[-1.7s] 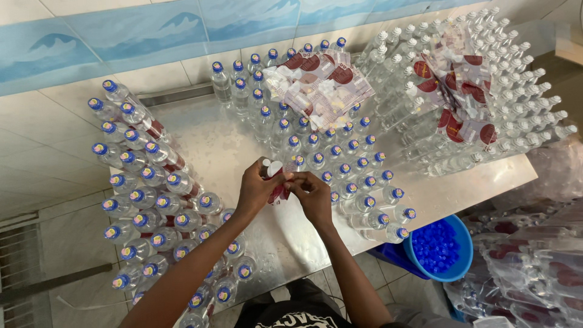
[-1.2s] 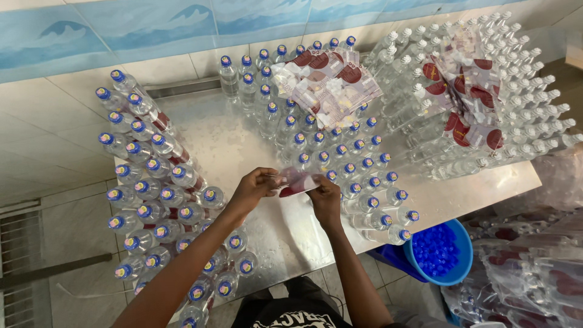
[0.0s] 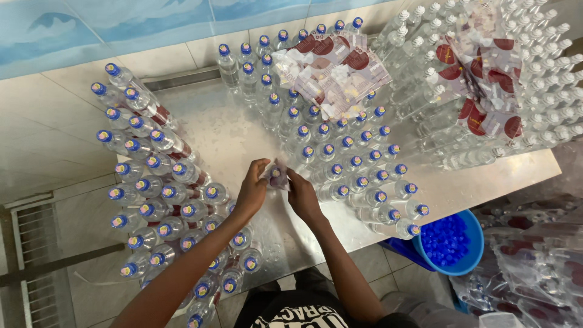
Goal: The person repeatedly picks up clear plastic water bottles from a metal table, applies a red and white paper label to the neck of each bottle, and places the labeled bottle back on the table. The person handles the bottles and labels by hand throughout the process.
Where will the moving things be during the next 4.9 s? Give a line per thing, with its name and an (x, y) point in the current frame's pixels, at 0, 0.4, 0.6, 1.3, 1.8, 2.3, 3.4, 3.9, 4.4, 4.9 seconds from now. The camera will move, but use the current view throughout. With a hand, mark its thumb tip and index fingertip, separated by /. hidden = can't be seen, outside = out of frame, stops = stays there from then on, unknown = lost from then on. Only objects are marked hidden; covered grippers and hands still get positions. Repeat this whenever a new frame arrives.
clear water bottle with blue cap: (277, 178) (277, 178) (278, 177) (276, 179) (263, 168) (184, 121) (172, 126) stops
clear water bottle with blue cap: (229, 68) (229, 68) (229, 68) (229, 68) (229, 68) (229, 68) (229, 68) (226, 74) (260, 167) (285, 206)
red and white sleeve label: (277, 176) (276, 175) (276, 184) (275, 187) (267, 177) (188, 128) (182, 133) stops
red and white sleeve label: hidden hidden hidden hidden hidden (333, 89) (233, 129) (183, 195) (197, 184) (263, 183)
left hand: (264, 181)/(270, 160) (267, 186)/(261, 165) (263, 179)/(266, 155) (278, 181)/(278, 165) (260, 168)/(261, 156) (179, 116)/(179, 108) (236, 126)/(230, 112) (181, 203)/(176, 188) (201, 184)/(192, 173) (273, 184)/(262, 180)
right hand: (288, 184)/(282, 168) (268, 184)/(287, 161) (265, 189)/(282, 170) (266, 189)/(279, 172) (269, 197)/(283, 173) (334, 111)/(321, 97) (257, 126)/(255, 118) (222, 57)/(230, 55) (259, 166)/(272, 155) (281, 216)/(285, 198)

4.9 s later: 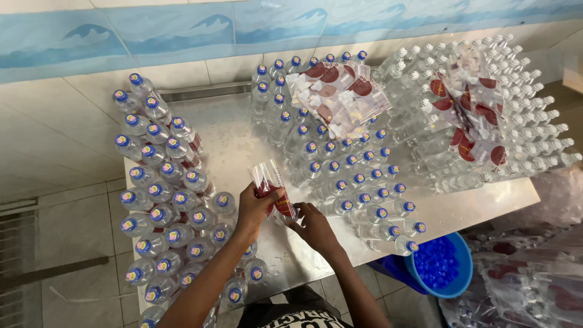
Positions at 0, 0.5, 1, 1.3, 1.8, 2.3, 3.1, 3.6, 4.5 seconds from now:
clear water bottle with blue cap: (286, 217) (286, 217) (286, 217) (286, 217) (286, 217) (292, 213) (287, 213) (207, 111) (184, 113)
clear water bottle with blue cap: (261, 103) (261, 103) (261, 103) (261, 103) (261, 103) (261, 103) (261, 103) (261, 103) (274, 157)
red and white sleeve label: (274, 191) (296, 203) (302, 212) (300, 210) (296, 214) (292, 213) (287, 219) (209, 119) (192, 121)
left hand: (285, 192)/(273, 188) (304, 207)/(294, 189) (288, 226)/(291, 208) (286, 227)/(293, 206) (291, 234)/(289, 206) (287, 233)/(279, 205) (288, 216)/(290, 202) (208, 107)/(202, 96) (263, 96)/(272, 88)
right hand: (289, 224)/(294, 207) (303, 212)/(305, 197) (310, 220)/(307, 199) (314, 221)/(307, 199) (303, 229)/(298, 201) (280, 225)/(301, 198) (277, 228)/(292, 199) (291, 163)/(288, 150) (281, 132)/(283, 133)

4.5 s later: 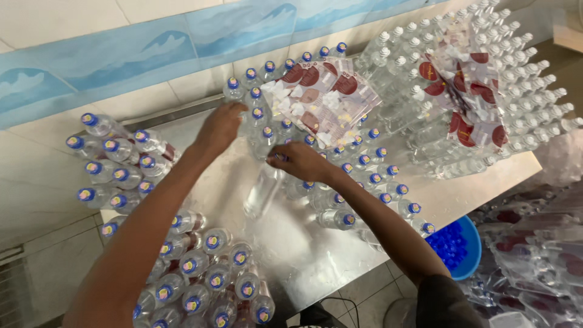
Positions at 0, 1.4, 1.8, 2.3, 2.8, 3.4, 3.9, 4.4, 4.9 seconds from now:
clear water bottle with blue cap: (263, 189) (304, 244) stops
red and white sleeve label: hidden (280, 211) (294, 245) (300, 255) (306, 265) (322, 257) (312, 249) (307, 249) (305, 244)
left hand: (240, 118)/(248, 107) (262, 197)/(259, 191) (296, 240)/(279, 225) (300, 252)/(289, 242) (306, 263)/(289, 253) (300, 255)/(298, 249) (293, 233)/(290, 229) (300, 259)/(295, 240) (312, 258)/(287, 235)
right hand: (267, 162)/(269, 160) (316, 240)/(315, 221) (314, 251)/(318, 231) (308, 261)/(310, 248) (322, 267)/(318, 255) (337, 252)/(329, 247) (333, 246)/(324, 240) (319, 259)/(312, 230) (305, 253)/(313, 217)

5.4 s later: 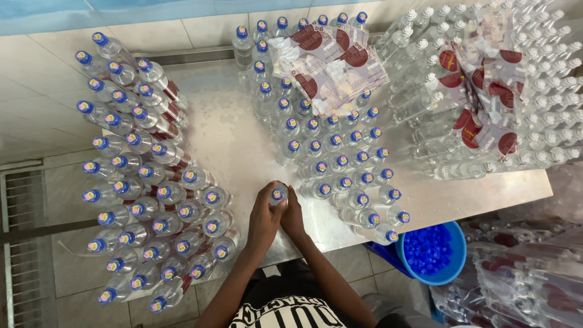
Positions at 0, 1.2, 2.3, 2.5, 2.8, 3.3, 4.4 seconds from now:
clear water bottle with blue cap: (278, 196) (205, 139) (183, 137) stops
clear water bottle with blue cap: (259, 83) (259, 83) (257, 165) (274, 192) (280, 198) (282, 202) (282, 202)
red and white sleeve label: (278, 202) (210, 148) (191, 144) stops
red and white sleeve label: hidden hidden hidden (307, 77) (308, 76) (284, 136) (293, 213)
left hand: (284, 201)/(275, 182) (203, 139)/(199, 128) (261, 99)/(272, 87) (309, 102)/(321, 88) (295, 98)/(304, 95) (280, 132)/(271, 123) (258, 198)/(273, 211)
right hand: (267, 207)/(286, 183) (278, 156)/(277, 141) (258, 167)/(265, 155) (273, 198)/(282, 187) (276, 204)/(284, 196) (292, 202)/(301, 190) (301, 213)/(301, 203)

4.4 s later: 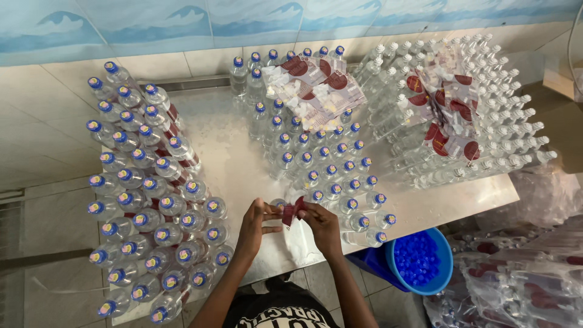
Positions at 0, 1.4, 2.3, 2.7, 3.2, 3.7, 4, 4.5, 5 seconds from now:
clear water bottle with blue cap: (278, 208) (278, 208) (278, 208) (281, 209) (280, 211) (280, 213) (280, 212) (214, 141) (187, 132)
red and white sleeve label: (291, 212) (304, 216) (282, 208) (281, 211) (281, 216) (281, 218) (280, 217) (214, 147) (189, 138)
left hand: (259, 198)/(272, 212) (287, 219)/(285, 212) (274, 224)/(270, 200) (270, 227)/(265, 205) (286, 212)/(283, 197) (285, 216)/(283, 200) (283, 215)/(281, 200) (208, 139)/(213, 126) (185, 129)/(181, 120)
right hand: (299, 213)/(298, 203) (304, 212)/(297, 217) (295, 213)/(288, 204) (270, 220)/(283, 196) (272, 220)/(277, 209) (271, 222)/(278, 209) (269, 220)/(277, 207) (287, 162)/(287, 146) (289, 102)/(286, 90)

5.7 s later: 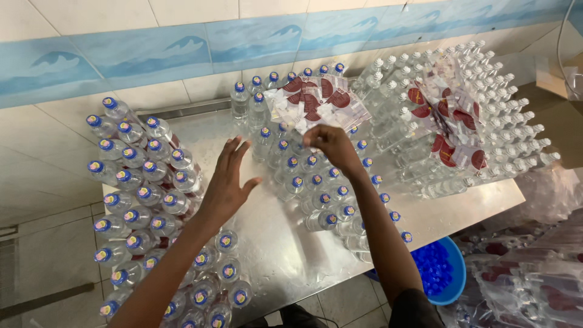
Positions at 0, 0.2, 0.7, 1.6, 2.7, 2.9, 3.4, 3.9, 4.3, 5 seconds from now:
clear water bottle with blue cap: (262, 146) (262, 146) (261, 147) (284, 246) (284, 246) (284, 246) (288, 242) (286, 240) (284, 241) (271, 224)
red and white sleeve label: (308, 144) (288, 217) (245, 263) (273, 245) (291, 244) (287, 244) (288, 241) (286, 246) (283, 247) (273, 230)
left hand: (260, 177)/(248, 143) (294, 220)/(282, 174) (236, 251)/(232, 248) (285, 234)/(272, 238) (271, 240)/(272, 236) (277, 256)/(275, 238) (278, 258)/(269, 237) (291, 245)/(289, 226) (292, 245)/(285, 229) (265, 223)/(265, 210)
right hand: (299, 142)/(303, 139) (295, 203)/(290, 197) (257, 135)/(264, 130) (293, 247)/(293, 236) (304, 246)/(298, 242) (297, 247)/(287, 234) (278, 255)/(295, 222) (272, 251)/(283, 231) (271, 249)/(278, 230) (271, 247)/(285, 217)

